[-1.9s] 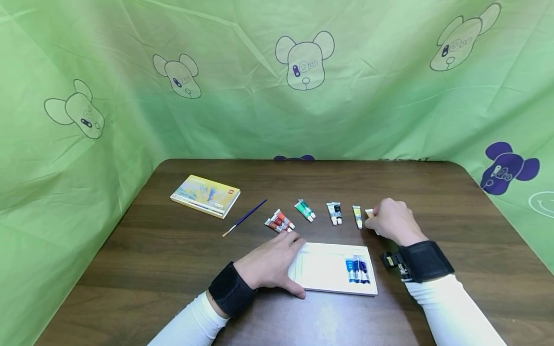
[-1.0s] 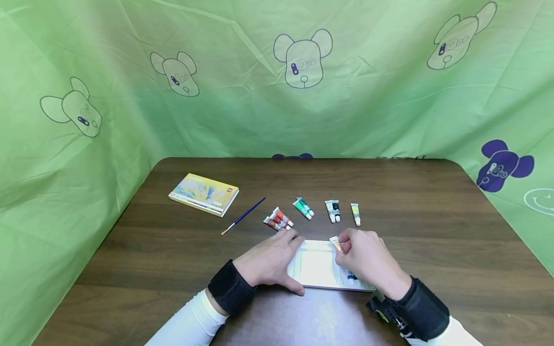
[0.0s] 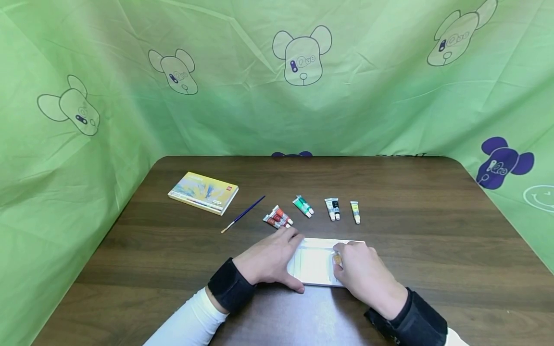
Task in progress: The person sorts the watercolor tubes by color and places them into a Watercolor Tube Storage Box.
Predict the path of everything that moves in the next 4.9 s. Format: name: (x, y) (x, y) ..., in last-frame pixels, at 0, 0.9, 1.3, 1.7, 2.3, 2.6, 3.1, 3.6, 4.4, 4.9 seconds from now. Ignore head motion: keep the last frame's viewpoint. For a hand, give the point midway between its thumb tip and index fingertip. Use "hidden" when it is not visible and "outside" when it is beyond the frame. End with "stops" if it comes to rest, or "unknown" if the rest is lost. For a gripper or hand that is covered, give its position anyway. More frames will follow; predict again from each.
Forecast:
right hand: (343, 262) (354, 274) (355, 275) (355, 276) (348, 274) (358, 242) (368, 220) (363, 208) stops

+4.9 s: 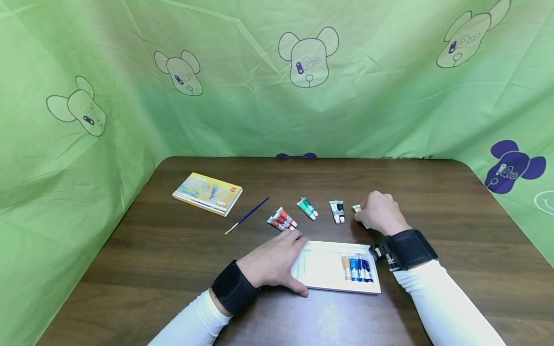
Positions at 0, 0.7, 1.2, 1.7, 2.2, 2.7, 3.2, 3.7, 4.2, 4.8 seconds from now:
lemon yellow paint tube: (359, 212) (350, 227) (337, 251) (335, 262) (337, 265) (342, 265) hidden hidden hidden (340, 266)
right hand: (368, 216) (359, 228) (345, 251) (342, 262) (343, 271) (345, 272) (345, 276) (346, 279) (344, 276) (348, 259)

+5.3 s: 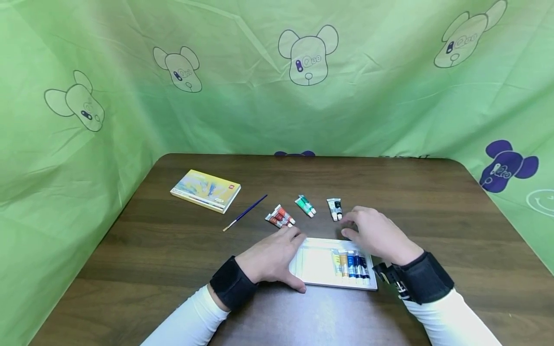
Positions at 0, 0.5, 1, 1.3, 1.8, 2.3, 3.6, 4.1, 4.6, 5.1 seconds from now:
black paint tube: (338, 209) (338, 209) (338, 209) (340, 209) (341, 209) (346, 207) (347, 213) (339, 228) (329, 248) (328, 259)
right hand: (349, 230) (350, 209) (347, 207) (350, 211) (352, 211) (357, 210) (355, 216) (347, 231) (336, 250) (334, 266)

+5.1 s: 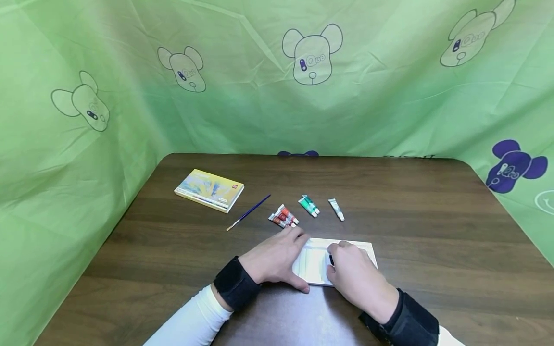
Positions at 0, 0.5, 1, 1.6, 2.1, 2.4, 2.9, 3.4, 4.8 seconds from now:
right hand: (338, 267) (341, 272) (339, 272) (337, 273) (337, 268) (342, 255) (346, 241) (349, 215) (346, 205)

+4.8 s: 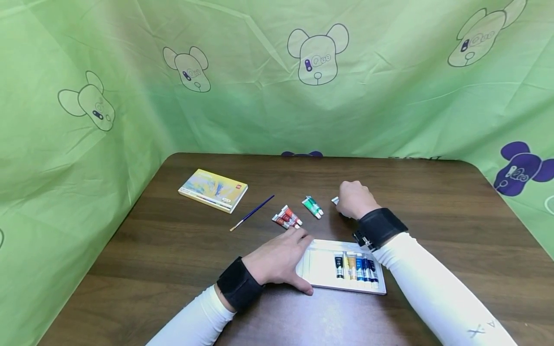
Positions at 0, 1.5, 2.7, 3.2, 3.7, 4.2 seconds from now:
white paint tube: (338, 203) (337, 209) (327, 257) (326, 262) (330, 263) hidden
right hand: (351, 207) (345, 212) (330, 259) (332, 265) (342, 274) (341, 274)

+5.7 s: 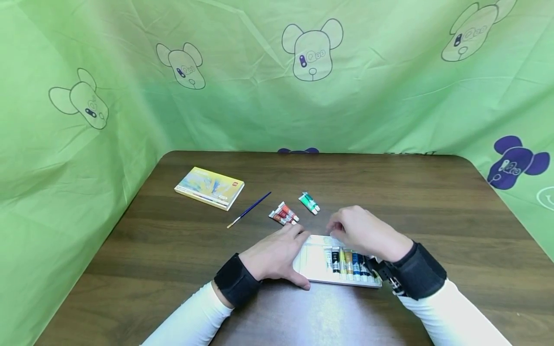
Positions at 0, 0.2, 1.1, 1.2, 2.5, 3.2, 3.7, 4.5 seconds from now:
dark green paint tube: (312, 201) (312, 201) (311, 201) (311, 200) (323, 199) (323, 234) (318, 251) (319, 256)
right hand: (337, 234) (334, 219) (318, 200) (318, 200) (336, 205) (331, 234) (324, 252) (330, 267)

